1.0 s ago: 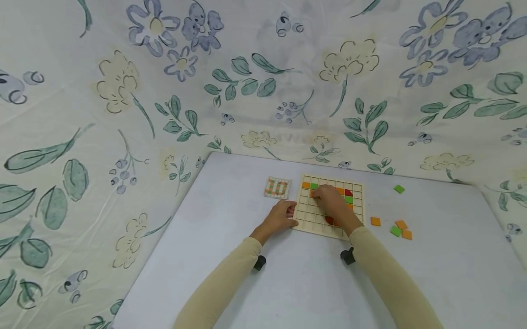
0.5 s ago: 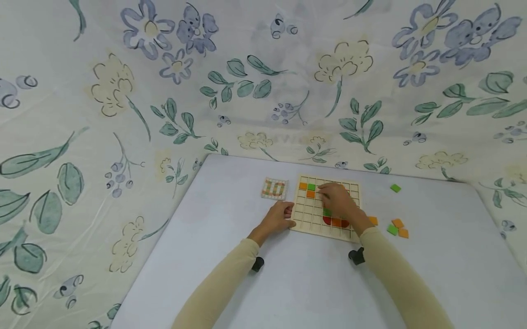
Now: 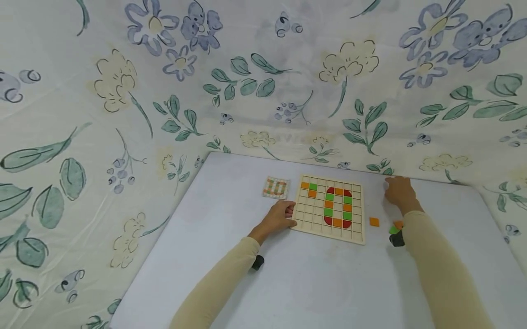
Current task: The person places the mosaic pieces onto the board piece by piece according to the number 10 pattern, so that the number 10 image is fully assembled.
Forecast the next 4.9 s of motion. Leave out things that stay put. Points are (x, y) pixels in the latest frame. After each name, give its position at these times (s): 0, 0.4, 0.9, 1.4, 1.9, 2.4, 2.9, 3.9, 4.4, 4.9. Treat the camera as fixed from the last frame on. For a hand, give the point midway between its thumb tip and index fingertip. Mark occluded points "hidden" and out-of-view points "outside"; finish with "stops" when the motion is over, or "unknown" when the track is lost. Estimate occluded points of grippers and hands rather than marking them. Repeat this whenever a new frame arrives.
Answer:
green square tile: (394, 189) (391, 187) (386, 185) (329, 196) (314, 201) stops
orange square tile: (399, 224) (399, 224) (399, 224) (399, 224) (399, 224) (399, 224) (399, 224) (401, 223) (399, 224) (366, 211)
right hand: (371, 185) (379, 193) (366, 186) (311, 194) (295, 200) (294, 202) (295, 204) (382, 221) (379, 224) (347, 209)

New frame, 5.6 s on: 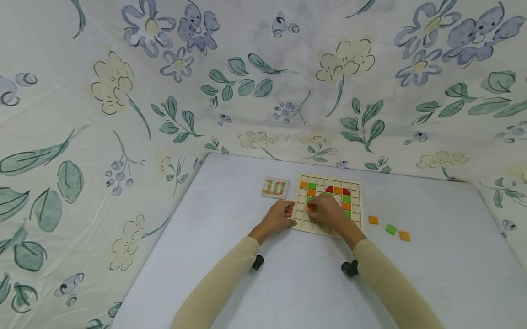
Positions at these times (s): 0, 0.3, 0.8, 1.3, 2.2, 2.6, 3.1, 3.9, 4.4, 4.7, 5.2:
orange square tile: (404, 236) (404, 236) (404, 236) (404, 235) (404, 233) (363, 212) (304, 214) (298, 215) stops
right hand: (293, 207) (292, 210) (306, 208) (372, 221) (386, 236) (345, 214) (289, 213) (285, 216) (313, 209) (349, 211) (366, 224)

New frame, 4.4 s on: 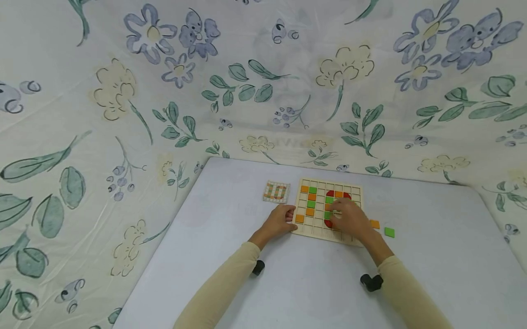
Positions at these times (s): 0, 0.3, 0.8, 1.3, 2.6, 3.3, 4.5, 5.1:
green square tile: (390, 232) (390, 231) (390, 230) (388, 228) (311, 217) stops
orange square tile: (375, 224) (375, 224) (375, 224) (375, 224) (375, 224) (375, 224) (375, 224) (346, 217)
right hand: (314, 213) (350, 215) (367, 228) (364, 227) (291, 217) (301, 218) (358, 222) (327, 215)

